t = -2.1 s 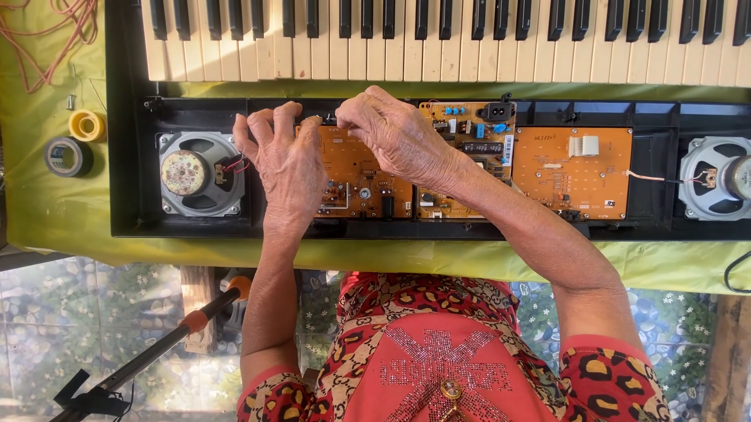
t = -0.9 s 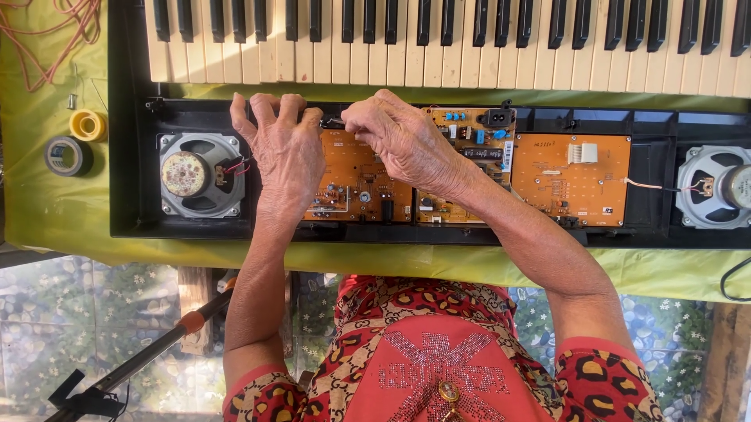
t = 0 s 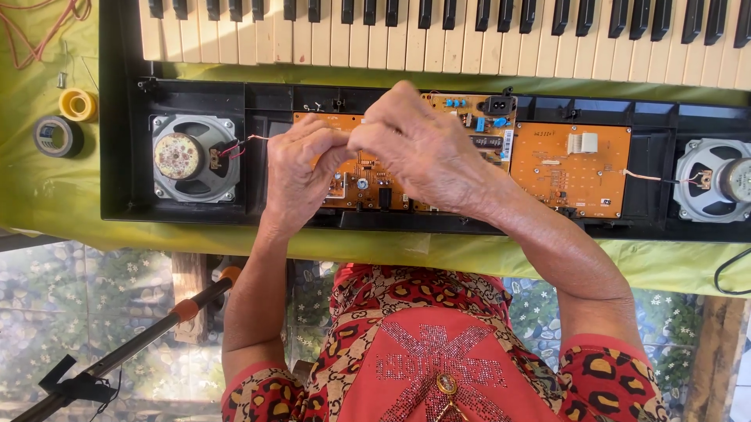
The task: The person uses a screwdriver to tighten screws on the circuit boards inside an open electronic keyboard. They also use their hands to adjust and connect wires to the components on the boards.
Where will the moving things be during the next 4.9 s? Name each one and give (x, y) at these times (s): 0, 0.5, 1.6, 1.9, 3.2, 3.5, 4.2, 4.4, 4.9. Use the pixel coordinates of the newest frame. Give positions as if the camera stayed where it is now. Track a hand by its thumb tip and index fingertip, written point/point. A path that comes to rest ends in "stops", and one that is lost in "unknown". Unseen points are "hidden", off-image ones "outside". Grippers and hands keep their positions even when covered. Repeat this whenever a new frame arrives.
left hand: (364, 151)/(350, 147) (344, 162)/(350, 162) (335, 155)/(332, 159) (336, 155)/(331, 156) (326, 161)/(328, 160) (326, 160)/(326, 160) (328, 160)/(325, 159) (328, 160)/(325, 159) (320, 160)/(326, 157)
right hand: (375, 127)/(355, 139) (341, 145)/(348, 148) (336, 144)/(348, 145) (335, 148)/(348, 151) (348, 135)/(356, 145) (350, 139)/(360, 146) (350, 147)/(356, 149) (352, 148)/(358, 149) (344, 134)/(353, 135)

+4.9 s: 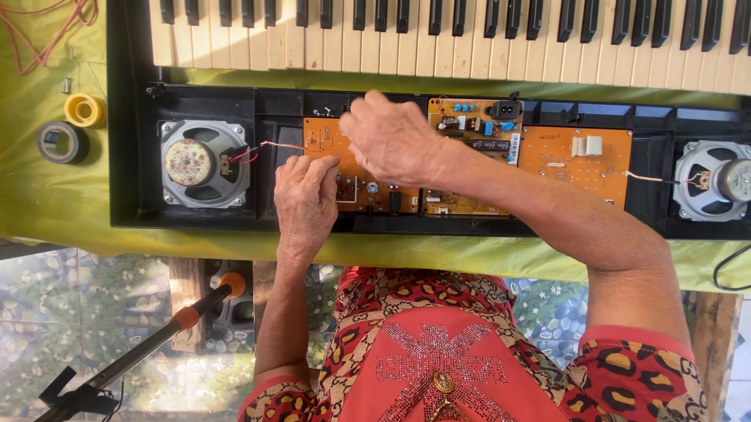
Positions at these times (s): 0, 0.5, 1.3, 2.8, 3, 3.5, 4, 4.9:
small metal screwdriver: hidden (398, 132) (407, 162) (396, 158) (395, 159) hidden hidden hidden
left hand: (333, 167)/(338, 164) (352, 154)/(355, 150) (357, 155)/(358, 156) (357, 159)/(357, 156) (359, 161)/(357, 158) (347, 159)/(352, 151) (340, 150)/(339, 148) unknown
right hand: (355, 141)/(364, 142) (404, 122)/(396, 126) (404, 165)/(405, 153) (397, 159)/(399, 147) (392, 161)/(393, 151) (364, 164)/(347, 159) (368, 137)/(346, 143) (350, 152)/(332, 148)

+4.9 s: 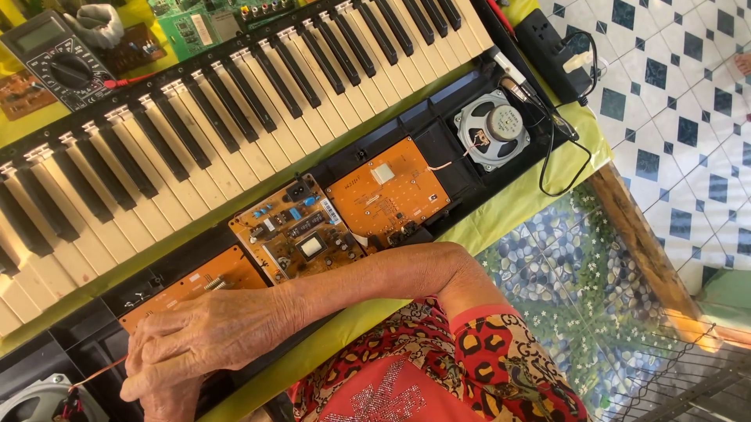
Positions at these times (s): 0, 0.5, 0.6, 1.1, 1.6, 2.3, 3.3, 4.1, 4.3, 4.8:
right hand: (166, 354)/(127, 388) (157, 339)/(130, 386) (152, 336)/(147, 366) (157, 346)/(155, 359) (163, 382)/(145, 371) (151, 419)/(154, 390) (136, 344)/(116, 343) (136, 337)/(123, 329) stops

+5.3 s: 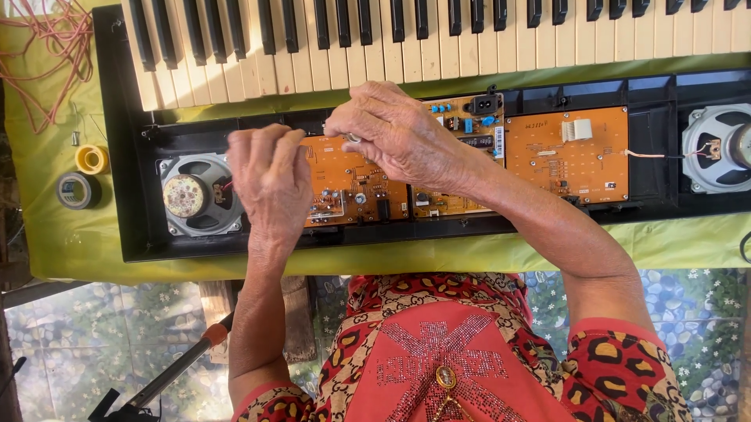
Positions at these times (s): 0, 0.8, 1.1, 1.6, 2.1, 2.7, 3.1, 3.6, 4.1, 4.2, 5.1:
small metal screwdriver: (351, 137) (366, 148) (365, 150) (362, 155) (355, 135) (349, 138) hidden hidden hidden hidden (311, 129)
left hand: (292, 141)/(297, 135) (335, 144)/(338, 136) (335, 144)/(339, 134) (338, 139)/(338, 140) (338, 139)/(335, 142) (337, 140)/(333, 142) (339, 142)/(334, 143) (332, 137)/(320, 154) (327, 147)/(334, 142) (328, 142)/(323, 157) (326, 127)/(327, 138)
right hand: (339, 144)/(332, 133) (354, 155)/(350, 144) (352, 156)/(348, 145) (347, 163)/(348, 152) (341, 143)/(340, 130) (335, 141)/(336, 130) (336, 141)/(339, 130) (334, 147)/(324, 128) (309, 129)/(320, 112) (329, 130)/(310, 118) (316, 138)/(298, 126)

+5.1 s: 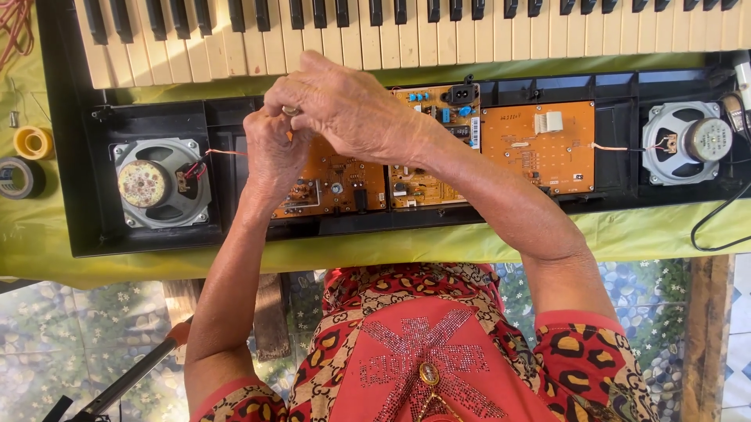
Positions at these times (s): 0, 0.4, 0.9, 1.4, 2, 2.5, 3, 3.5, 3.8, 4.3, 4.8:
small metal screwdriver: (289, 111) (301, 106) (325, 91) (292, 107) (291, 103) (306, 109) (393, 105) (477, 101) (478, 110) (463, 109) (467, 105)
left hand: (304, 112)/(305, 124) (326, 111)/(320, 97) (260, 113)/(268, 108) (262, 133)/(266, 124) (258, 125)/(265, 111) (291, 121)/(274, 98) (305, 108)/(317, 105) (346, 98)/(365, 100) (329, 93)/(342, 88) (304, 106)/(316, 105) (296, 109)/(307, 108)
right hand: (294, 121)/(276, 107) (298, 127)/(287, 110) (307, 104)/(310, 88) (279, 120)/(277, 100) (281, 111)/(278, 96) (299, 119)/(296, 101) (335, 97)/(319, 102) (363, 83)/(361, 93) (378, 116)/(380, 107) (392, 98)/(391, 118) (375, 105)/(388, 112)

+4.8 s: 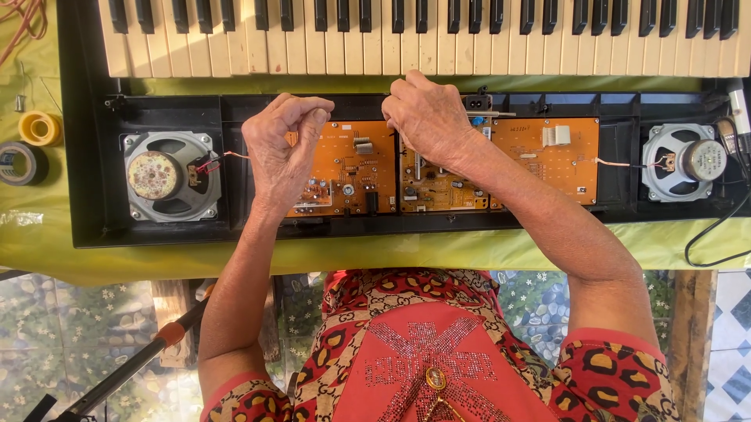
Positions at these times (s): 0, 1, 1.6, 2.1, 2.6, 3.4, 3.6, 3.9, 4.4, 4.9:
small metal screwdriver: (479, 114) (475, 108) (474, 100) (475, 102) (475, 111) (474, 106) (474, 106) (469, 103) (431, 96) (418, 116)
left hand: (321, 107)/(331, 107) (333, 117)/(344, 116) (337, 119)/(347, 117) (336, 118)/(347, 117) (349, 127)/(356, 125) (356, 132)/(358, 132) (358, 132)/(360, 132) (357, 133)/(359, 133) (372, 126)/(373, 119) (381, 123)/(381, 119)
right hand: (389, 109)/(401, 116) (391, 113)/(401, 113) (389, 122)/(395, 116) (394, 103)/(400, 116) (390, 121)/(397, 118) (390, 123)/(398, 114) (389, 114)/(402, 114) (378, 124)/(397, 108) (419, 110)/(401, 76) (417, 112)/(417, 97)

